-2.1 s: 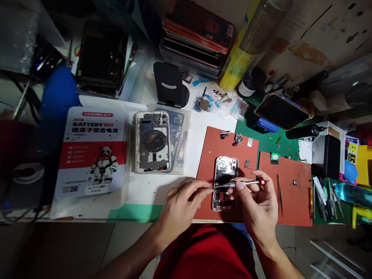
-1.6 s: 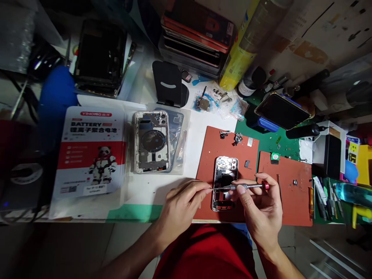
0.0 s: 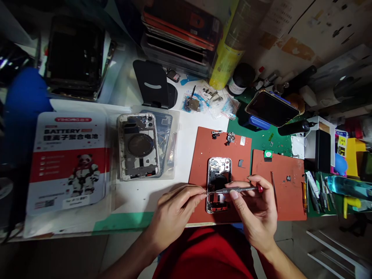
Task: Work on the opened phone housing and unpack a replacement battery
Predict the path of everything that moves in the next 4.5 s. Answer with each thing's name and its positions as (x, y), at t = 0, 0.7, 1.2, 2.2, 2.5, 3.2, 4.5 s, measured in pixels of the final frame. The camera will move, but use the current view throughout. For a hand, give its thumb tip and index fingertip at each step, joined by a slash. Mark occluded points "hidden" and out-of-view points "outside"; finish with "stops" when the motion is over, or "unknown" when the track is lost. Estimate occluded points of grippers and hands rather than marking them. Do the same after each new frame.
silver precision screwdriver with red cap: (235, 190) (235, 172) (232, 170) (221, 170) (221, 170) (226, 170) (262, 164)
left hand: (200, 195)/(205, 194) (211, 206)/(217, 193) stops
right hand: (235, 195)/(247, 181) (230, 174)/(229, 163) (227, 172)/(221, 165) (219, 170)/(212, 168) (219, 171)/(213, 168) (220, 169)/(217, 169) (263, 164)/(278, 162)

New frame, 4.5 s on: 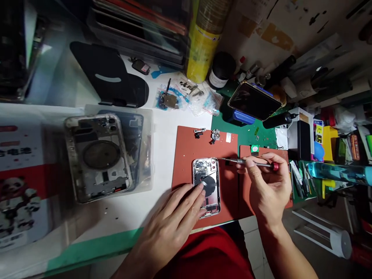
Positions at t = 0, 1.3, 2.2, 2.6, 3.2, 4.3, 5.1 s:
silver precision screwdriver with red cap: (249, 163) (225, 196) (229, 202) (229, 202) (240, 187) (229, 177) (225, 177)
left hand: (200, 209)/(206, 196) (188, 207)/(196, 207) (191, 205)/(197, 207) (191, 206)/(197, 205) (200, 214)/(203, 203) (201, 211)/(206, 198) (200, 210)/(205, 202)
right hand: (249, 163)/(264, 159) (229, 193)/(234, 184) (230, 203)/(239, 193) (228, 207)/(238, 194) (236, 194)/(250, 184) (224, 178)/(224, 170) (220, 179)/(215, 176)

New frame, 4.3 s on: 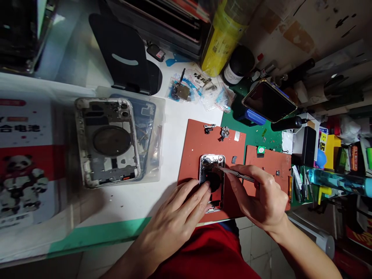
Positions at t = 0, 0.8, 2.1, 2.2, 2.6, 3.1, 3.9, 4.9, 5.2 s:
silver precision screwdriver with red cap: (239, 175) (236, 175) (230, 175) (231, 174) (230, 174) (231, 175) stops
right hand: (233, 176)/(237, 168) (229, 176)/(227, 173) (231, 177)/(227, 177) (232, 178)/(225, 178) (230, 177)/(226, 176) (228, 175)/(225, 174) (226, 173)/(224, 174) stops

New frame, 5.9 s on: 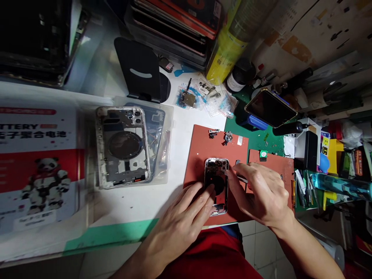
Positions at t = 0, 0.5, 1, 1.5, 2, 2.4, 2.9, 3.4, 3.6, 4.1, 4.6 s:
silver precision screwdriver with red cap: (239, 177) (225, 172) (234, 200) (239, 220) (239, 221) (239, 226) (239, 231) (243, 224) (239, 217) (235, 217) (224, 217)
left hand: (209, 208)/(216, 196) (209, 215)/(213, 202) (195, 213)/(201, 204) (198, 220)/(203, 221) (199, 220)/(203, 222) (199, 219)/(202, 222) (201, 220)/(205, 222) (204, 227)/(206, 219) (201, 230)/(210, 220) (202, 222)/(208, 219) (200, 222)/(212, 218)
right hand: (235, 175)/(231, 173) (224, 173)/(227, 168) (237, 195)/(240, 194) (240, 216)/(246, 214) (238, 218)/(244, 217) (237, 226)/(242, 222) (237, 235)/(238, 229) (242, 229)/(249, 224) (236, 220)/(234, 219) (232, 218)/(227, 213) (225, 220)/(217, 219)

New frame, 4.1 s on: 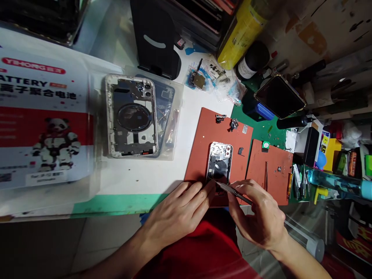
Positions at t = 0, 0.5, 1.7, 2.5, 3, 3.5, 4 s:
silver precision screwdriver with red cap: (237, 195) (227, 193) (218, 190) (221, 192) (221, 190) stops
left hand: (203, 200)/(208, 199) (201, 201)/(212, 198) (203, 202)/(214, 193) (202, 201)/(217, 193) (203, 200)/(221, 193) stops
right hand: (233, 197)/(232, 188) (227, 197)/(221, 193) (223, 195)/(217, 194) (223, 191)/(218, 189) (224, 192)/(216, 188) stops

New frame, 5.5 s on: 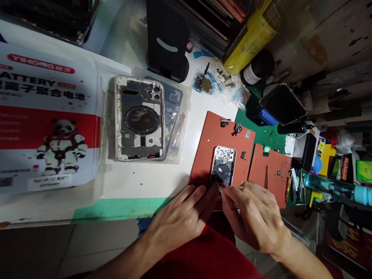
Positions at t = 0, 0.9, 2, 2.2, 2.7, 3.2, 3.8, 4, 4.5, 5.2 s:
silver precision screwdriver with red cap: (226, 194) (247, 163) (237, 157) (238, 156) (238, 157) (254, 165) (254, 165) (252, 165) (253, 165) (291, 194)
left hand: (204, 204)/(215, 200) (204, 201)/(217, 190) (205, 201)/(216, 191) (206, 202)/(216, 191) (205, 202)/(216, 191) (206, 201)/(217, 190) (208, 202)/(218, 189) (207, 202)/(217, 190) (204, 200)/(217, 189) (207, 199)/(220, 188)
right hand: (228, 196)/(223, 193) (247, 162)/(248, 160) (233, 158)/(229, 156) (234, 154)/(231, 157) (232, 154)/(230, 155) (253, 162)/(257, 162) (249, 162)/(253, 162) (248, 167)/(247, 162) (244, 161)/(246, 161) (292, 197)/(294, 199)

